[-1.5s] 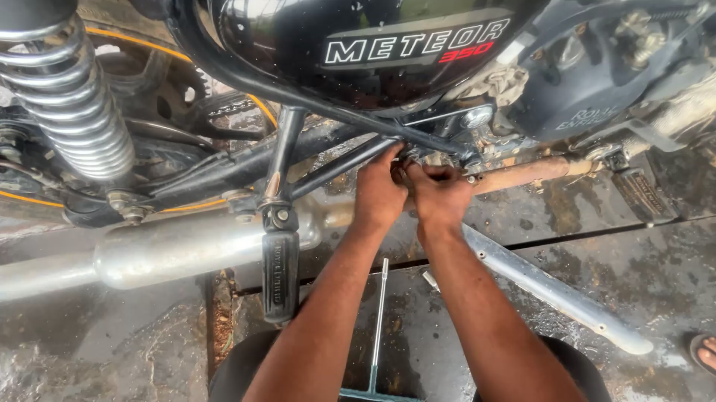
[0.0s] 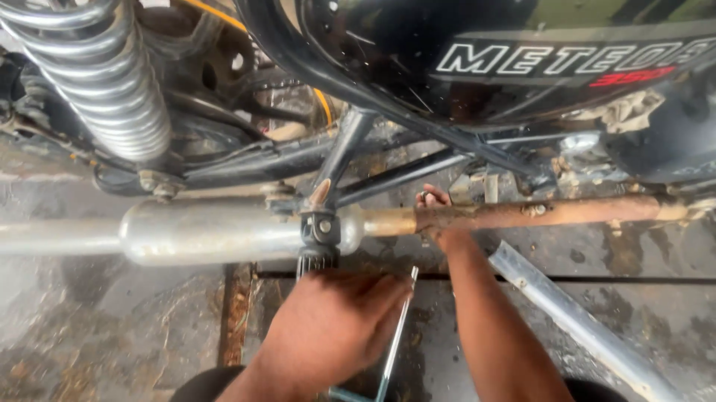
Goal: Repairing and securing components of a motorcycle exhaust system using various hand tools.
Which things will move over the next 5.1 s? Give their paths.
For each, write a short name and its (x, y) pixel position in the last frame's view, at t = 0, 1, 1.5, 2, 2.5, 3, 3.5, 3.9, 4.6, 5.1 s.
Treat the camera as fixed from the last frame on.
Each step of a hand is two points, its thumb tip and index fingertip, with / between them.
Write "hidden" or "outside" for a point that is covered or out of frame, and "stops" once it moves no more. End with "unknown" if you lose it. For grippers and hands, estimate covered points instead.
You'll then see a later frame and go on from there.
small metal bolt: hidden hidden (465, 306) (465, 298) (466, 290) (479, 298) (466, 295) (458, 290) stops
left hand: (400, 305)/(398, 300) (424, 267)/(424, 260) (465, 293)/(460, 294) (449, 303)/(456, 298) (460, 288)/(462, 286) (465, 295)/(474, 289) (461, 292)/(466, 288) (455, 294)/(460, 292) (448, 300)/(457, 287) (453, 295)/(454, 289)
right hand: (428, 200)/(426, 196) (441, 298)/(443, 288) (476, 313)/(471, 306) (554, 304)/(548, 292) outside/(642, 338) (493, 307)/(497, 291) (475, 290)/(469, 303) (468, 293)/(461, 300) (457, 294)/(454, 299) (457, 299)/(456, 294)

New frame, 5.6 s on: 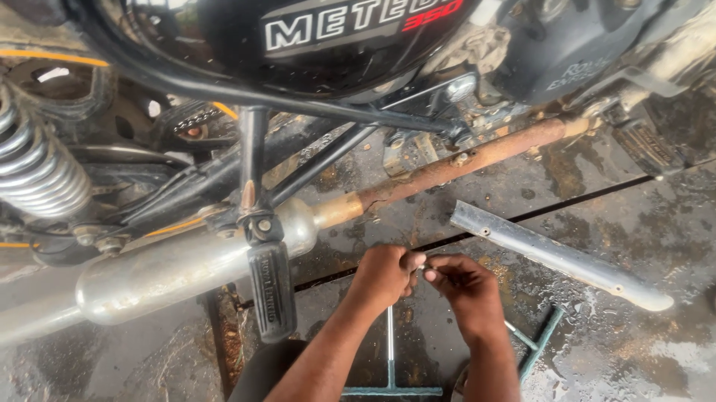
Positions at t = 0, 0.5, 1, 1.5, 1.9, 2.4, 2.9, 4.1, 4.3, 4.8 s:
small metal bolt: (423, 267) (428, 260) (411, 212) (402, 169) (390, 151) (388, 145) (385, 144) (387, 150) (388, 144) (388, 144)
left hand: (422, 259)/(416, 270) (424, 246)/(418, 260) (404, 207)/(409, 212) (386, 176)/(384, 166) (372, 143)/(371, 127) (374, 152)/(378, 127) (378, 154)/(380, 133) (373, 148)/(372, 126) (380, 151)/(375, 142) (351, 140)/(349, 132)
right hand: (430, 273)/(429, 262) (438, 266)/(431, 262) (409, 225)/(417, 207) (400, 181)/(405, 169) (391, 158)/(402, 149) (389, 152)/(402, 144) (389, 151)/(398, 147) (402, 163)/(397, 160) (394, 171)/(400, 159) (385, 196)/(388, 179)

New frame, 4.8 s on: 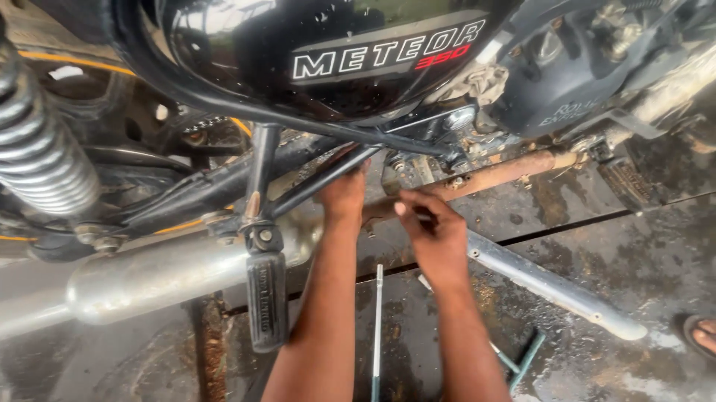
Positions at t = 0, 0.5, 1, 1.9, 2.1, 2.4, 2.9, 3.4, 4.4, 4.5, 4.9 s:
large green T-handle socket wrench: (499, 353) (472, 328) (466, 317) (459, 249) (455, 244) (459, 256) (441, 263) (460, 258) (466, 253) stops
left hand: (367, 152)/(366, 144) (381, 153)/(383, 153) (389, 141)/(387, 149) (393, 141)/(398, 151) (387, 153)/(393, 162) (385, 134)/(389, 145) (386, 130)/(391, 140) (386, 138)/(385, 144) stops
right hand: (398, 210)/(402, 194) (512, 370)/(499, 351) (492, 348)/(495, 340) (492, 319)/(504, 296) (487, 316)/(501, 293) (489, 307)/(482, 311) (480, 340)/(486, 322) (527, 341)/(538, 333) (540, 334)/(583, 342) (542, 337)/(547, 336) (523, 344)/(525, 337)

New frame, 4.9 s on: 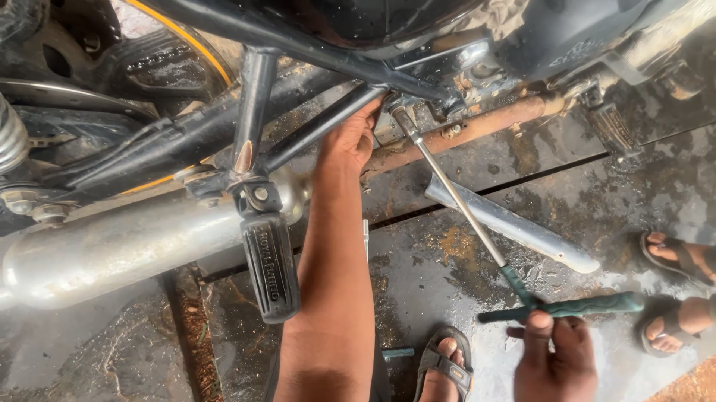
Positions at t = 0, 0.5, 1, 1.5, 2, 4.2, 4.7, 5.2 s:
large green T-handle socket wrench: (474, 222) (481, 222) (464, 217) (486, 220) (529, 274) hidden hidden hidden
silver open-end spanner: hidden hidden hidden hidden hidden hidden (379, 37) (442, 212)
left hand: (383, 89)/(375, 95) (380, 93)/(376, 99) (377, 92)/(373, 95) (363, 101)/(358, 101) (368, 105)/(367, 105) unknown
right hand: (537, 315)/(533, 306) (560, 338)/(578, 296) (547, 302)/(559, 294) (566, 306)/(539, 312) (608, 347)/(600, 325) outside unknown

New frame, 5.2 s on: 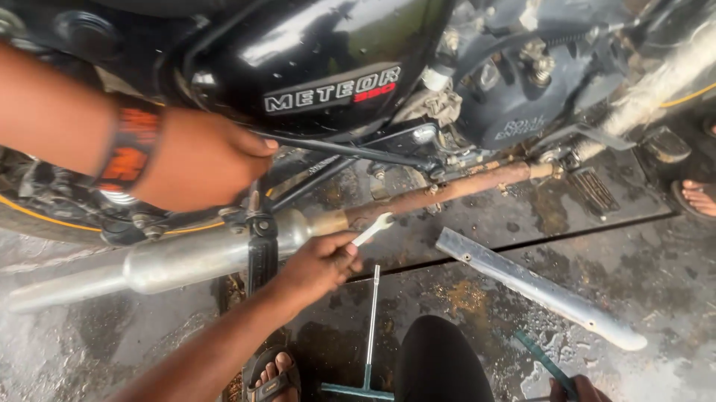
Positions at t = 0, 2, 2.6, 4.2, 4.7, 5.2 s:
large green T-handle socket wrench: hidden (502, 266) (420, 259) hidden hidden hidden
left hand: (355, 244)/(370, 243) (363, 159)/(364, 156) (357, 157)/(361, 161) unknown

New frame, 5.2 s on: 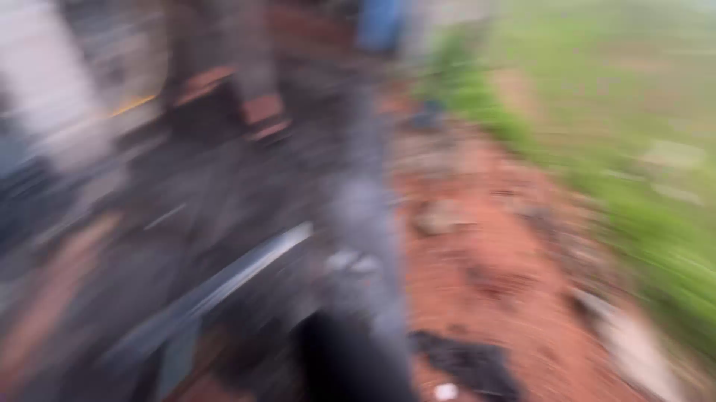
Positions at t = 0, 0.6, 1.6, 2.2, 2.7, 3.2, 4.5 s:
left hand: (129, 266)/(127, 257) outside outside outside outside outside outside

